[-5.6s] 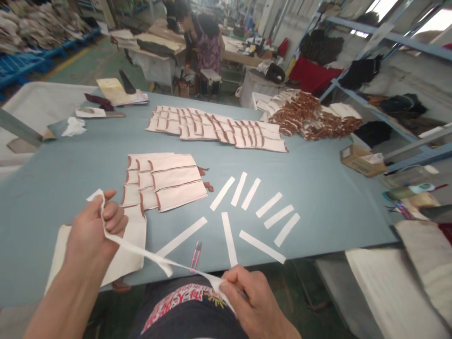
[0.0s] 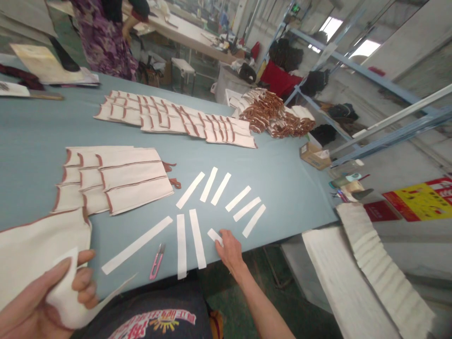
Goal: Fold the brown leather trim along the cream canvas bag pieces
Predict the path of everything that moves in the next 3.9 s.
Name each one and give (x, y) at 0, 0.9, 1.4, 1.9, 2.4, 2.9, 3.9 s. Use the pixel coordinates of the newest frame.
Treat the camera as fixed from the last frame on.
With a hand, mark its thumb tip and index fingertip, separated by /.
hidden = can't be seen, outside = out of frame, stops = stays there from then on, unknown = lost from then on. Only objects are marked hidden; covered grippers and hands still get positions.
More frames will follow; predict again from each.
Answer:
white tape length: (71, 306) (70, 307) (69, 307) (58, 303) (62, 275) (21, 300) (30, 320)
right hand: (217, 240)/(220, 234) (212, 232)/(215, 227) (207, 216)/(210, 213) (212, 208)/(216, 206) (90, 314)/(88, 334) (1, 316)/(5, 336) (0, 333)/outside

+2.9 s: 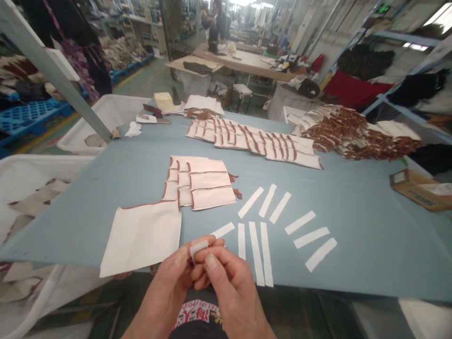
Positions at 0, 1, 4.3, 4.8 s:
white tape length: (198, 250) (203, 264) hidden hidden
left hand: (189, 249)/(209, 243) (191, 268)/(212, 249) unknown
right hand: (208, 254)/(190, 268) (200, 265)/(201, 284) (300, 262)/(299, 262) (294, 288)/(297, 290)

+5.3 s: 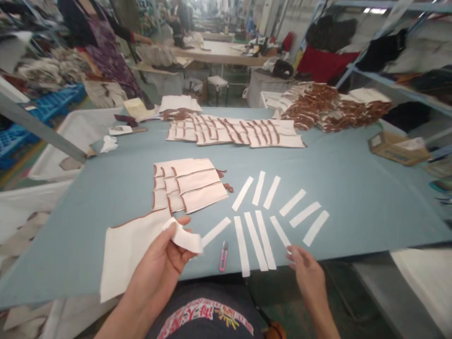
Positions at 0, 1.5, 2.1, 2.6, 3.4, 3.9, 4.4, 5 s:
white tape length: (185, 238) (209, 297) (215, 275) (208, 264) (204, 259) (197, 259) (179, 254) (163, 237)
left hand: (174, 227)/(185, 219) (204, 297)/(226, 264) (212, 288)/(220, 248) (209, 276)/(211, 243) (202, 265)/(214, 244) (198, 249)/(209, 253) (182, 228)/(186, 233) (146, 222)/(142, 213)

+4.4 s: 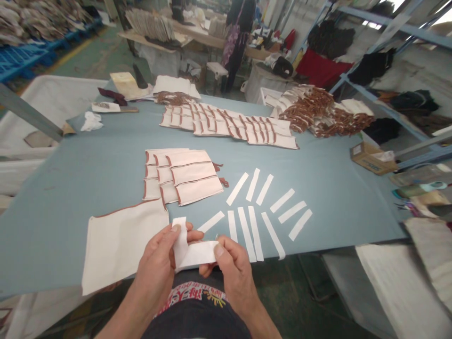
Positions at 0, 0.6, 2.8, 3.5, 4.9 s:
white tape length: (184, 249) (161, 229) hidden hidden (145, 271)
white tape strip: hidden (229, 245) (213, 205) (220, 210) (209, 238)
long white tape strip: (208, 224) (208, 224) hidden (211, 237) (196, 236)
left hand: (186, 222)/(189, 227) (143, 214)/(140, 204) unknown
right hand: (212, 242)/(208, 267) (259, 241)/(242, 240) (225, 183)/(224, 195) (229, 190)/(228, 200) (189, 227)/(190, 232)

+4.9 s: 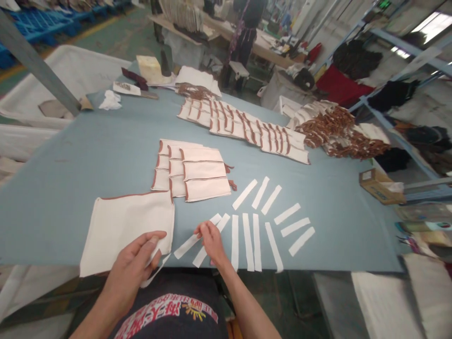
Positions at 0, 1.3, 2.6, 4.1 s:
white tape length: (152, 264) (188, 280) (220, 280) (190, 266)
left hand: (161, 237)/(162, 237) (172, 219)/(172, 214) (202, 260)/(220, 265) (183, 292)/(189, 265)
right hand: (195, 224)/(194, 229) (200, 298)/(196, 283) (236, 259)/(233, 242) (185, 267)/(188, 281)

